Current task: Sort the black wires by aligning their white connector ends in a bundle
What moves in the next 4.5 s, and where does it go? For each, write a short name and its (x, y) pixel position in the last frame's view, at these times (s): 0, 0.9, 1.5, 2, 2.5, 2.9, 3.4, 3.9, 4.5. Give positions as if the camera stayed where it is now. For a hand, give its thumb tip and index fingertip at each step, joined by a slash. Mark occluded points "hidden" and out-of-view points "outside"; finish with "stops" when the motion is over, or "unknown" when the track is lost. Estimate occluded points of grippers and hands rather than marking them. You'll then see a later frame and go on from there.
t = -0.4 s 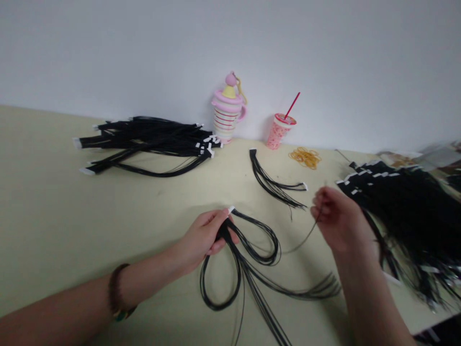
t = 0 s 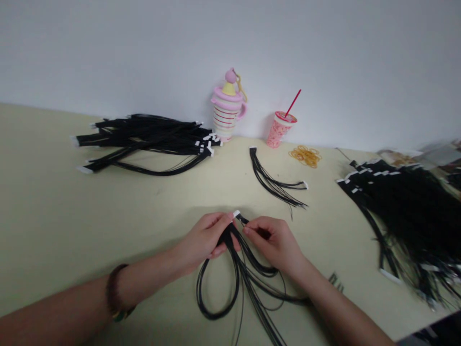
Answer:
looped black wire harness with white connectors: (238, 259) (236, 262) (236, 264) (236, 264) (236, 265) (237, 264) (232, 251) (235, 254) (238, 271)
left hand: (237, 212)/(241, 232) (239, 217)/(242, 238) (240, 220)/(240, 239) (241, 221)/(239, 239) (241, 222)/(239, 241) (240, 221)/(241, 237) (236, 212)/(241, 229) (232, 215)/(237, 228) (239, 227)/(242, 240)
right hand: (245, 229)/(243, 239) (245, 231)/(243, 239) (245, 230)/(244, 241) (244, 232)/(243, 241) (243, 232)/(242, 242) (245, 228)/(243, 232) (272, 207)/(267, 208) (258, 222)/(254, 204) (249, 218)/(240, 219)

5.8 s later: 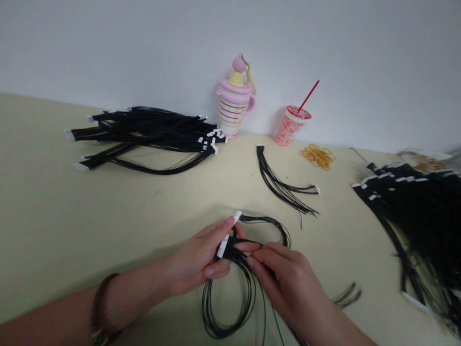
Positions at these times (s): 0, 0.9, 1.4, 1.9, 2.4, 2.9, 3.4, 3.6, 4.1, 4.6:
looped black wire harness with white connectors: (246, 267) (245, 274) (240, 278) (239, 276) (239, 277) (239, 277) (239, 277) (239, 284) (245, 280) (245, 285)
left hand: (235, 219)/(241, 237) (236, 221)/(240, 243) (238, 225)/(242, 245) (236, 223)/(241, 245) (237, 224)/(242, 246) (235, 224)/(240, 245) (236, 223)/(241, 245) (241, 227)/(245, 254) (239, 223)/(244, 249) (240, 224)/(243, 249)
right hand: (253, 264)/(238, 256) (373, 195)/(366, 195) (267, 244)/(275, 264) (268, 258)/(279, 275) (265, 259)/(277, 276) (267, 259)/(277, 277) (265, 258)/(276, 275) (258, 257)/(269, 275) (276, 230)/(269, 234) (293, 221)/(294, 235)

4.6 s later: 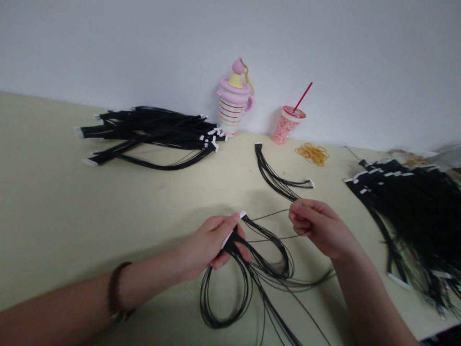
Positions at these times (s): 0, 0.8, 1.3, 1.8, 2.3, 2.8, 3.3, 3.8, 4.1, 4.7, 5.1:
looped black wire harness with white connectors: (246, 264) (245, 252) (245, 252) (244, 251) (246, 253) (247, 256) (245, 260) stops
left hand: (240, 212)/(244, 235) (238, 208)/(240, 225) (237, 207)/(239, 225) (236, 207)/(239, 225) (235, 207)/(239, 226) (236, 210)/(240, 228) (237, 210)/(241, 231) stops
right hand: (288, 208)/(290, 221) (255, 252)/(257, 266) (251, 256)/(248, 260) (249, 250)/(252, 260) (264, 255)/(268, 264) (351, 253)/(352, 256) (333, 197)/(334, 195) (255, 238)/(256, 253) stops

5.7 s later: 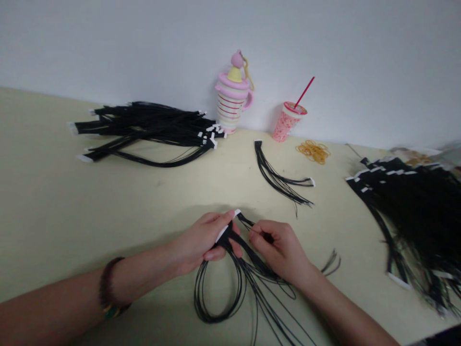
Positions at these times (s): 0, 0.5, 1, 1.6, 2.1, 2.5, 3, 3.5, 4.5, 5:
looped black wire harness with white connectors: (239, 259) (239, 266) (239, 263) (238, 263) (238, 263) (237, 269) (242, 254) (241, 247) (242, 244) (244, 249)
left hand: (236, 209)/(239, 231) (240, 214)/(243, 238) (239, 213)/(242, 236) (240, 212)/(241, 235) (239, 214)/(241, 235) (244, 219)/(243, 244) (236, 207)/(241, 229) (232, 204)/(236, 220) (234, 207)/(241, 218) (240, 216)/(244, 225)
right hand: (253, 234)/(253, 249) (251, 235)/(247, 243) (250, 235)/(247, 246) (250, 234)/(247, 246) (251, 232)/(251, 245) (248, 237)/(247, 248) (269, 229)/(270, 233) (250, 244)/(248, 253) (250, 238)/(245, 242) (247, 242)/(239, 246)

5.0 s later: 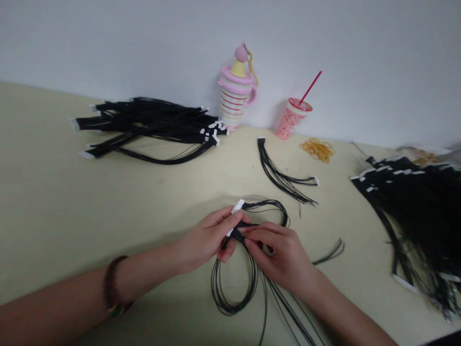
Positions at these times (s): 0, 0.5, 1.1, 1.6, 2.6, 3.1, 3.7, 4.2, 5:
looped black wire harness with white connectors: (246, 249) (248, 251) (247, 252) (244, 252) (238, 255) (237, 255) (235, 266) (235, 269) (242, 262)
left hand: (243, 215)/(247, 224) (246, 217)/(249, 228) (245, 218)/(247, 229) (241, 211)/(246, 226) (236, 207)/(241, 225) (235, 207)/(240, 225) (245, 215)/(245, 241) (247, 217)/(245, 244) (241, 211)/(244, 234)
right hand: (249, 242)/(242, 245) (252, 238)/(249, 247) (253, 243)/(255, 255) (299, 226)/(291, 227) (272, 246)/(289, 262) (267, 246)/(282, 263) (252, 236)/(262, 252) (248, 241)/(250, 254) (292, 197)/(289, 203)

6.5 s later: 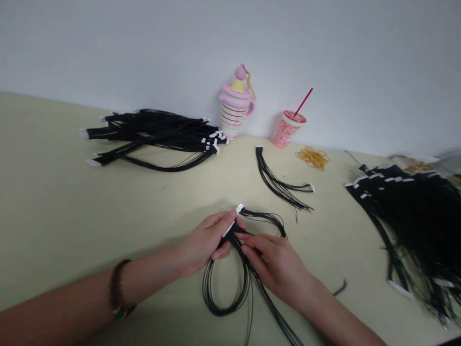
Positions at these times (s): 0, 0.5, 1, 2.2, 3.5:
left hand: (237, 211)/(241, 228) (237, 211)/(241, 228) (237, 212)/(244, 232) (237, 213)/(243, 234) (238, 213)/(243, 237)
right hand: (244, 250)/(234, 245) (255, 248)/(248, 248) (298, 268)/(297, 277) (258, 240)/(263, 254) (254, 239)/(258, 253)

